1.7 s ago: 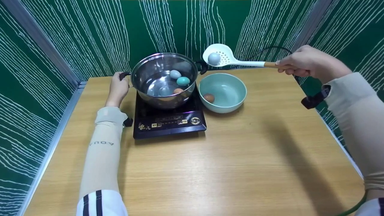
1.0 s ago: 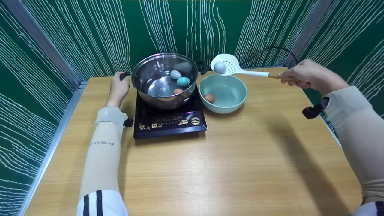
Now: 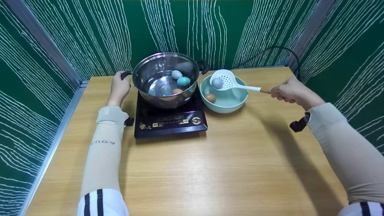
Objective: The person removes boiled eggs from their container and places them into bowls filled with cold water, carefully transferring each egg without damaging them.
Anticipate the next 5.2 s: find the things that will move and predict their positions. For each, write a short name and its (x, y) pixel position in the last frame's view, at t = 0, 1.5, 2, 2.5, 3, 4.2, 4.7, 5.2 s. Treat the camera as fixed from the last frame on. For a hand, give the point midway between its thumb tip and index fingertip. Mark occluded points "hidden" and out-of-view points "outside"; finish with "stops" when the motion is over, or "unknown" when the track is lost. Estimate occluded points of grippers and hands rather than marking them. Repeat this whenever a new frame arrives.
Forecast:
white slotted spoon with wooden handle: (241, 86) (240, 82) (243, 72) (243, 60) (238, 50) (215, 55) (208, 58) (202, 58)
pale blue-grey egg: (218, 83) (213, 94) (217, 90) stops
right hand: (276, 92) (274, 91) (279, 82) (282, 69) (279, 59) (257, 59) (249, 59) (242, 55)

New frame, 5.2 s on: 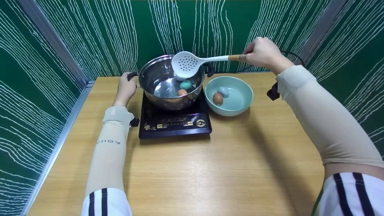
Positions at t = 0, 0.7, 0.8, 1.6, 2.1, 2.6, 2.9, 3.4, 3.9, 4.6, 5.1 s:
white slotted spoon with wooden handle: (207, 59) (203, 65) (203, 67) (199, 77) (192, 85) (191, 84) (192, 84) (194, 84) (190, 86) (189, 77) (197, 71)
turquoise egg: (186, 85) (186, 85) (187, 89) (178, 93) (172, 96) (165, 92) (166, 93) (168, 95) (157, 91) (167, 71) (183, 67)
brown egg: (182, 93) (182, 93) (181, 94) (175, 95) (165, 94) (154, 92) (154, 92) (154, 92) (156, 87) (160, 78) (160, 78)
right hand: (247, 57) (239, 58) (238, 59) (232, 62) (227, 70) (229, 71) (229, 71) (232, 65) (230, 73) (230, 72) (238, 67)

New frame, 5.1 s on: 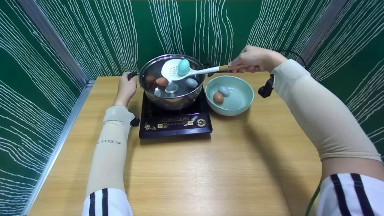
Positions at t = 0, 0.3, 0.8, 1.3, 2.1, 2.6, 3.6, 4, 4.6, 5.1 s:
white slotted spoon with wooden handle: (197, 72) (203, 71) (211, 68) (219, 65) (242, 68) (254, 70) (254, 91) (250, 97) (244, 95) (242, 89)
turquoise egg: (184, 67) (188, 65) (190, 59) (201, 57) (225, 59) (236, 63) (225, 83) (224, 91) (216, 92) (213, 94)
right hand: (238, 68) (243, 67) (252, 64) (262, 64) (287, 67) (298, 72) (295, 91) (290, 94) (282, 89) (279, 83)

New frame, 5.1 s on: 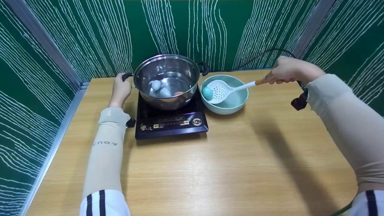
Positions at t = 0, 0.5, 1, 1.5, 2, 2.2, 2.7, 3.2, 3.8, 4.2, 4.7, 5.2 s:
white slotted spoon with wooden handle: (236, 88) (241, 88) (247, 88) (247, 71) (244, 54) (240, 54) (228, 50) (212, 54) (200, 61) (195, 67) (191, 71) (184, 79)
turquoise egg: (208, 94) (209, 96) (212, 100) stops
brown egg: (179, 94) (179, 94) (179, 94) (179, 94) (179, 94) (179, 94) (179, 94) (179, 94) (179, 94) (179, 94) (179, 94) (159, 93)
right hand: (272, 81) (278, 80) (283, 80) (289, 68) (285, 58) (282, 56) (269, 53) (251, 56) (236, 63) (232, 69) (224, 69) (216, 75)

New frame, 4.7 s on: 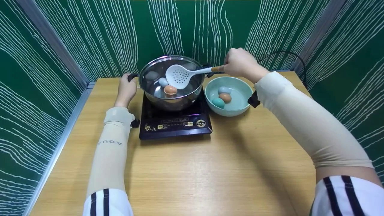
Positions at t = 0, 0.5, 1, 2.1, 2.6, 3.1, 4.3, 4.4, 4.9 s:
white slotted spoon with wooden handle: (196, 72) (189, 80) (184, 90) (184, 84) (190, 78) (200, 74) (217, 69) (219, 68) (228, 67)
brown egg: (170, 90) (167, 94) (161, 97) (158, 86) (163, 78) (173, 75) (190, 68) (191, 67) (198, 63)
right hand: (229, 70) (221, 76) (217, 81) (222, 79) (230, 74) (239, 73) (259, 69) (261, 69) (269, 69)

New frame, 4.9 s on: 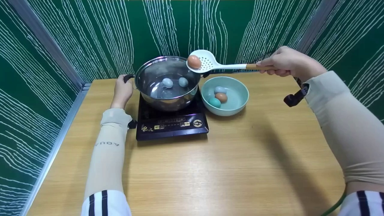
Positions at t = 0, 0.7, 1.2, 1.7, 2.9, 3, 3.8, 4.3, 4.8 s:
white slotted spoon with wooden handle: (224, 67) (241, 66) (247, 71) (247, 80) (235, 90) (235, 90) (236, 90) (237, 90) (242, 86)
turquoise egg: (215, 103) (215, 103) (215, 103) (215, 103) (215, 103) (215, 103) (222, 105) (223, 106) (231, 103)
brown egg: (194, 62) (212, 59) (219, 65) (220, 75) (210, 91) (210, 92) (210, 99) (212, 101) (217, 104)
right hand: (264, 68) (281, 68) (286, 74) (285, 82) (271, 92) (271, 92) (274, 91) (276, 89) (280, 86)

